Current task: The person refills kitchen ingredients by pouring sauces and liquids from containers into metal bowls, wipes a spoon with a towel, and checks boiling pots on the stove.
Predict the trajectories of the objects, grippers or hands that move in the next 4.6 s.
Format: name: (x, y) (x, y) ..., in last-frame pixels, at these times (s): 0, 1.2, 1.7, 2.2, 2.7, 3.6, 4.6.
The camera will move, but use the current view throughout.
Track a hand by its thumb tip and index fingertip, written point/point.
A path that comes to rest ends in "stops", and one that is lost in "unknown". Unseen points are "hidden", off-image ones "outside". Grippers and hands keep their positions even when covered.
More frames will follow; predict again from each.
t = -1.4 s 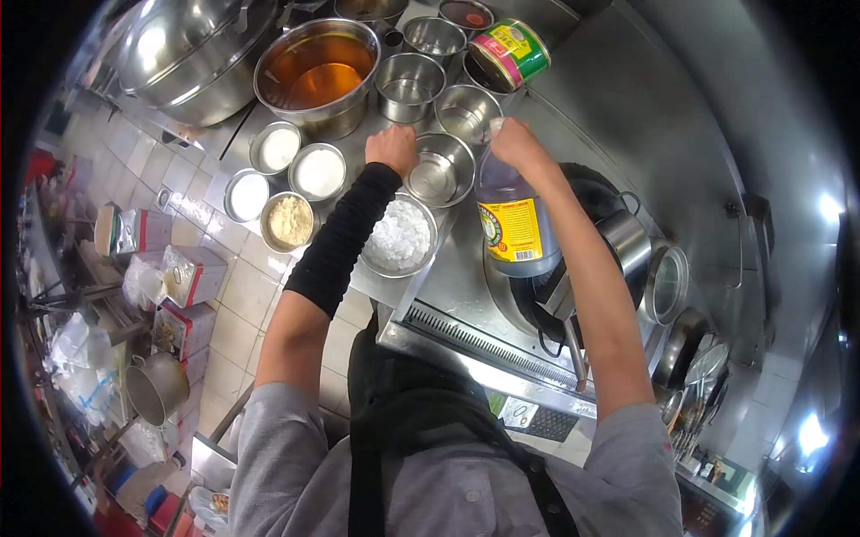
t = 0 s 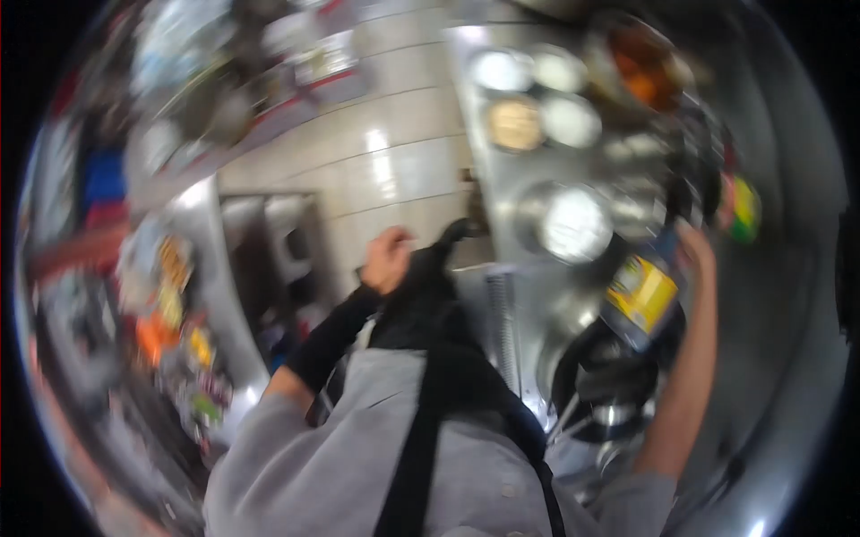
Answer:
left hand: (401, 245)/(408, 239) (423, 214)/(429, 220) (420, 216)/(430, 210) (426, 224)/(429, 215) stops
right hand: (679, 223)/(676, 227) (677, 241)/(674, 251) (676, 241)/(677, 249) (678, 241)/(679, 248) (681, 242)/(677, 253) stops

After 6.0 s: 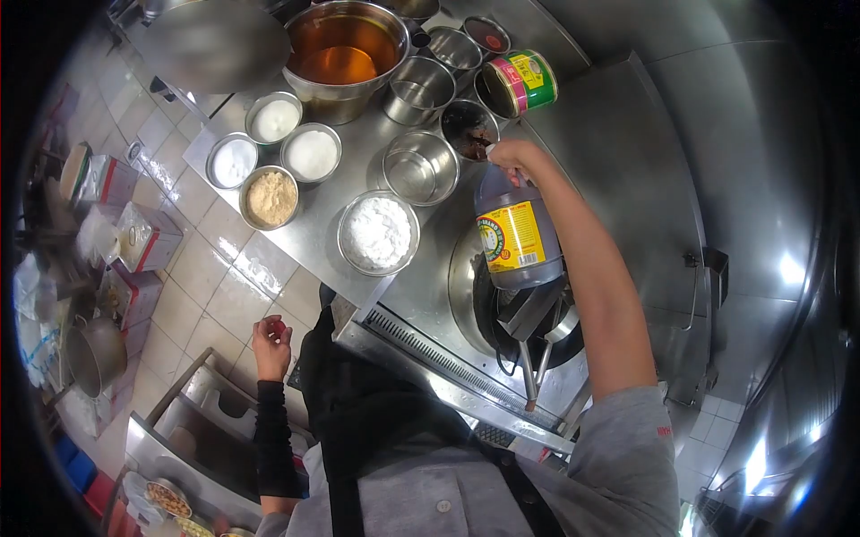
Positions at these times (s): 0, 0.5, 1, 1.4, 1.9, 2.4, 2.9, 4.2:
large dark sauce jug with yellow label: (515, 231) (509, 218) (563, 255) (540, 440) outside outside outside (410, 493)
red jug cap: (275, 329) (275, 291) (590, 212) (614, 428) outside outside outside hidden
left hand: (288, 330)/(279, 318) (292, 294)/(286, 285) (582, 228)/(604, 196) (604, 435)/(609, 420) outside outside outside (439, 474)/(436, 478)
right hand: (497, 162)/(504, 169) (504, 145)/(508, 159) (600, 218)/(596, 227) (580, 427)/(580, 427) outside outside outside (409, 496)/(407, 501)

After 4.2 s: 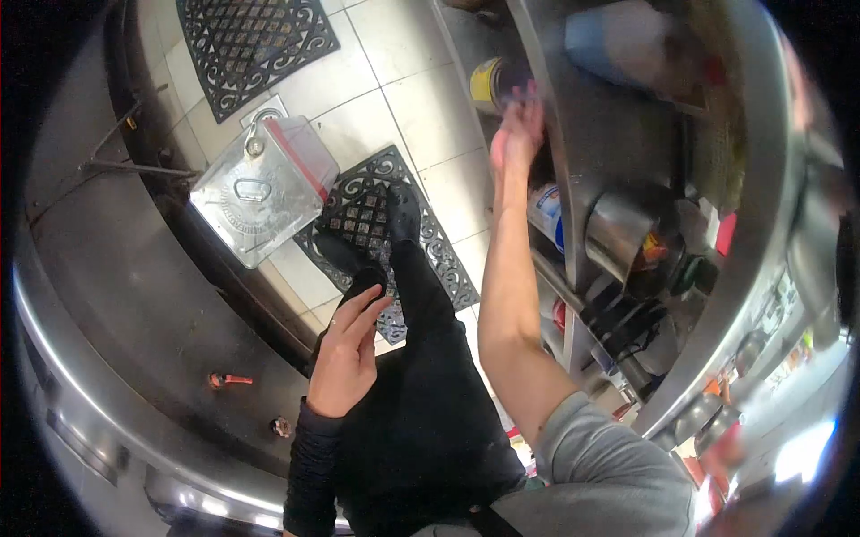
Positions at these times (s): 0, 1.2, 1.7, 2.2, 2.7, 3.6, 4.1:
large dark sauce jug with yellow label: (500, 86) (514, 107) stops
yellow canister with yellow lid: hidden outside outside outside outside (384, 118) (207, 433)
left hand: (367, 329)/(387, 298) (307, 365)/(288, 331) (291, 363)/(277, 329) (277, 376)/(262, 345) (251, 423)/(230, 382) outside outside
right hand: (514, 106)/(534, 89) (512, 114)/(518, 94) (481, 116)/(477, 98) (382, 134)/(388, 118) (442, 5)/outside (259, 236)/(338, 112) (290, 511)/(217, 460)

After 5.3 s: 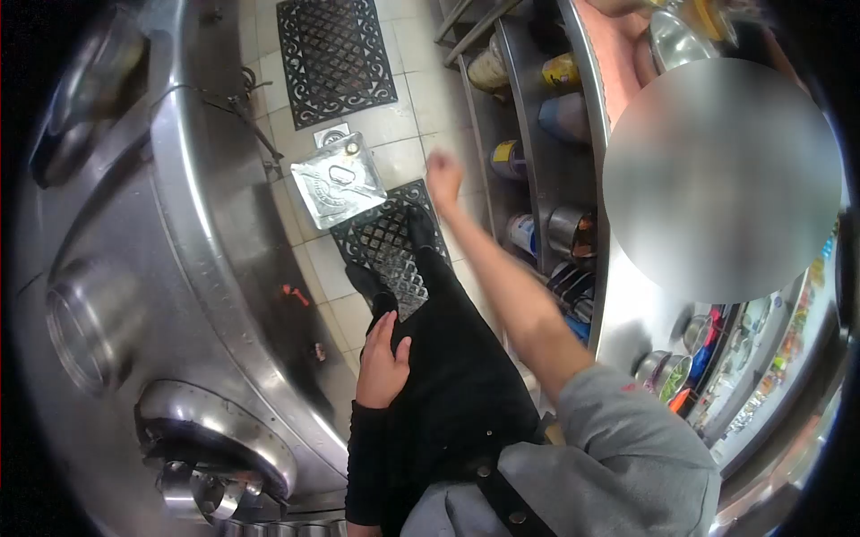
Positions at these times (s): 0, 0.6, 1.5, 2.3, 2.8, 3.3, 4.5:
metal spoon: hidden (452, 290) (525, 358) (737, 254) (826, 224) hidden hidden
left hand: (404, 340)/(395, 317) (357, 423)/(362, 413) (325, 434)/(299, 408) (556, 400)/(558, 353) (549, 364)/(541, 318) (377, 394)/(353, 369) (386, 431)/(362, 418)
right hand: (435, 154)/(432, 161) (454, 281)/(448, 276) (522, 347)/(522, 348) (732, 260)/(737, 244) (835, 230)/(832, 223) (704, 31)/(699, 25) unknown

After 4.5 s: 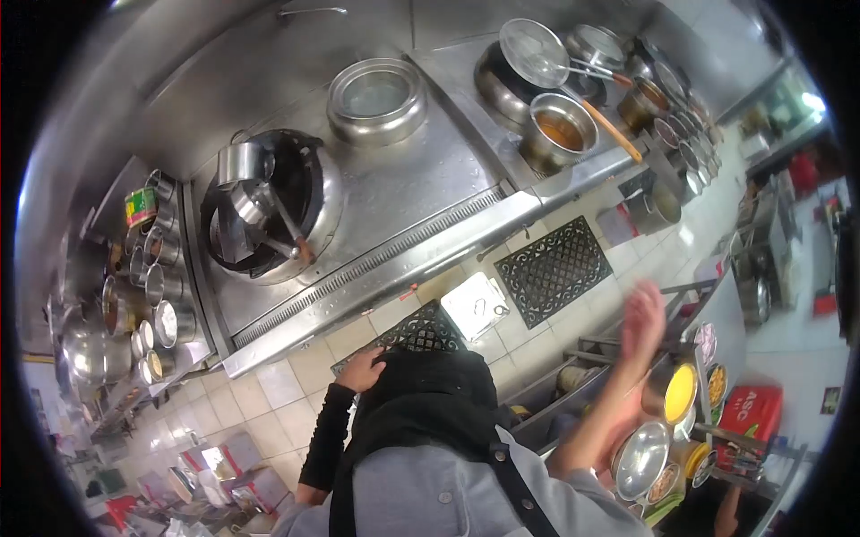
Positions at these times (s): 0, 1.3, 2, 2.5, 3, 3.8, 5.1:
metal spoon: hidden hidden hidden hidden (111, 461) (52, 279) (63, 263)
left hand: (385, 363)/(382, 347) (370, 462)/(370, 463) (288, 485)/(289, 480) (217, 475)/(219, 471) (239, 502)/(242, 498) (190, 479)/(194, 476) (182, 473)/(186, 469)
right hand: (644, 297)/(647, 283) (381, 101)/(384, 97) (308, 175)/(324, 169) (137, 434)/(139, 432) (107, 450)/(108, 451) (46, 274)/(46, 269) (60, 263)/(61, 259)

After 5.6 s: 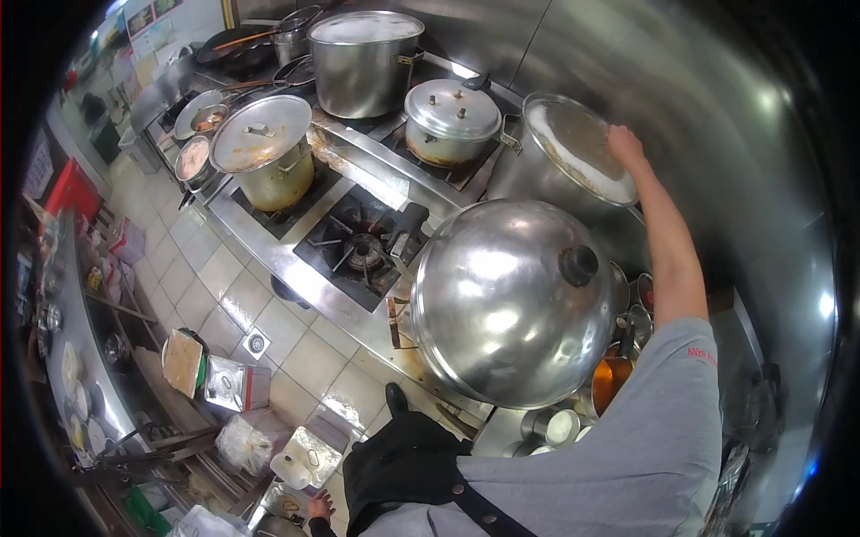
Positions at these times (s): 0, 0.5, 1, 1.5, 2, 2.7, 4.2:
metal spoon: (603, 145) (598, 150) (602, 152) hidden hidden (497, 492) outside
left hand: (326, 496)/(324, 486) (329, 497)/(328, 486) (327, 495)/(326, 485) (321, 504)/(321, 493) (313, 483)/(314, 473) (360, 508)/(366, 505) unknown
right hand: (609, 141)/(609, 138) (604, 146)/(604, 142) (608, 147)/(610, 146) (602, 143)/(605, 143) (610, 114)/(604, 104) (479, 508)/(479, 508) outside

